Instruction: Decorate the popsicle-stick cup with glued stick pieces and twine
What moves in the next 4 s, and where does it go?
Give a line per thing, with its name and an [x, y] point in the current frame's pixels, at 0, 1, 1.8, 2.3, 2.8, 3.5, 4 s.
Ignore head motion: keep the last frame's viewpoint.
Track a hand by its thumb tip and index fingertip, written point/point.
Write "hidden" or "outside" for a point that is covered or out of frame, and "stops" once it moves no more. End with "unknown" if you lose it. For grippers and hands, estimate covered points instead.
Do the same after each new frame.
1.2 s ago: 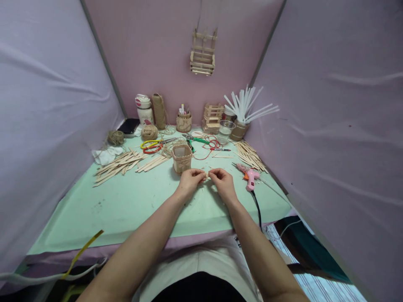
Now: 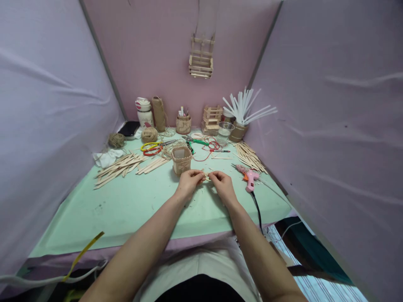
right hand: [209, 173]/[208, 177] [208, 175]/[208, 179] [207, 176]/[208, 180] [209, 174]/[209, 179] [206, 175]/[206, 179] [206, 175]/[207, 181] [245, 175]/[249, 179]

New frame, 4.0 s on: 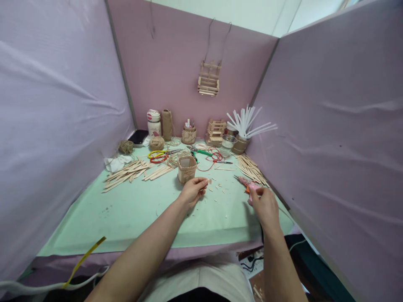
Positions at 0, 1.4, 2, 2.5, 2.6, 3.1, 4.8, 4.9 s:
pink hot glue gun: [253, 187] [227, 210] [226, 207] [226, 206] [226, 206] [227, 206] hidden [248, 194]
small wooden stick piece: [209, 182] [186, 194] [188, 194] [188, 194] [188, 194] [188, 194] [170, 168] [171, 169]
left hand: [211, 180]/[208, 181] [193, 190]/[185, 192] [193, 192]/[186, 194] [195, 191]/[187, 194] [194, 192]/[187, 194] [194, 192]/[188, 194] [170, 169]/[170, 170] [170, 169]/[170, 170]
right hand: [247, 187]/[251, 191] [224, 221]/[215, 222] [223, 215]/[218, 222] [224, 215]/[220, 223] stops

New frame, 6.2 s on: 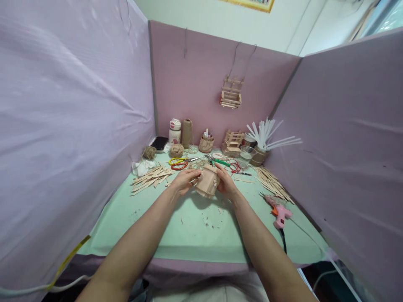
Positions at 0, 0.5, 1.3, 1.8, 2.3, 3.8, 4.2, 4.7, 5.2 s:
left hand: [203, 171]/[201, 172] [203, 172]/[201, 172] [203, 172]/[201, 172] [203, 172]/[201, 172] [203, 172]/[200, 173] [203, 172]/[200, 174] [203, 171]/[200, 172] [203, 169]/[211, 176] [212, 176]/[210, 175]

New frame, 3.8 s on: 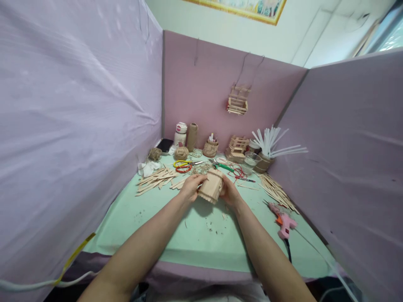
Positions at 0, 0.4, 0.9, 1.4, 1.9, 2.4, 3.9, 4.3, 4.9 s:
left hand: [209, 176]/[205, 178] [209, 175]/[205, 176] [209, 173]/[217, 180] [218, 181]/[215, 180] [219, 183]/[213, 179] [216, 181]/[216, 184] [218, 183]/[213, 183] stops
right hand: [221, 175]/[215, 171] [221, 174]/[213, 172] [224, 173]/[215, 173] [228, 174]/[223, 167] [218, 177]/[221, 166] [221, 173]/[220, 168] stops

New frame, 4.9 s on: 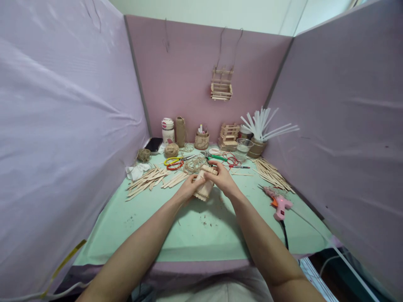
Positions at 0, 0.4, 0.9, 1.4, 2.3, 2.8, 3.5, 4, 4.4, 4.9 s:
popsicle-stick cup: [205, 183] [204, 183] [204, 183] [204, 184] [198, 170] [205, 172] [206, 177] stops
left hand: [207, 177]/[204, 177] [206, 177]/[203, 177] [207, 177]/[204, 177] [205, 175]/[206, 177] [200, 172]/[201, 168] [209, 183]/[203, 167] [209, 190]/[202, 172] [183, 165]/[182, 164] [187, 166]/[186, 165] [186, 166]/[188, 171]
right hand: [205, 174]/[207, 162] [205, 174]/[207, 162] [205, 172]/[208, 162] [210, 166]/[208, 161] [206, 172]/[209, 165] [201, 185]/[212, 165] [257, 183]/[255, 179] [255, 196]/[250, 197] [247, 197]/[243, 198] [240, 194]/[236, 194]

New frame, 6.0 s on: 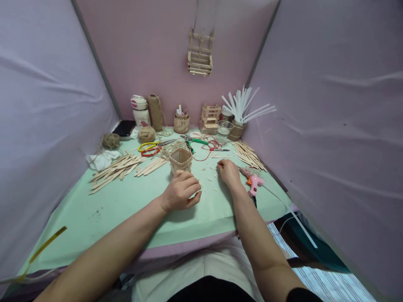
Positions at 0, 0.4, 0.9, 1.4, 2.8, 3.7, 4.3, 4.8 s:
small wooden stick piece: hidden hidden hidden hidden [217, 173] [217, 175] [212, 182] [209, 179]
left hand: [199, 192]/[201, 191] [225, 203]/[218, 205] [214, 195]/[205, 202] [222, 211]/[212, 213] [222, 201]/[216, 208] [214, 183]/[213, 177] [211, 179]/[208, 179] [211, 178]/[208, 178]
right hand: [221, 166]/[217, 165] [222, 165]/[218, 165] [221, 166]/[218, 165] [225, 171]/[222, 171] [218, 173]/[216, 172] [221, 175]/[217, 171] [258, 182]/[259, 184] [248, 183]/[250, 185]

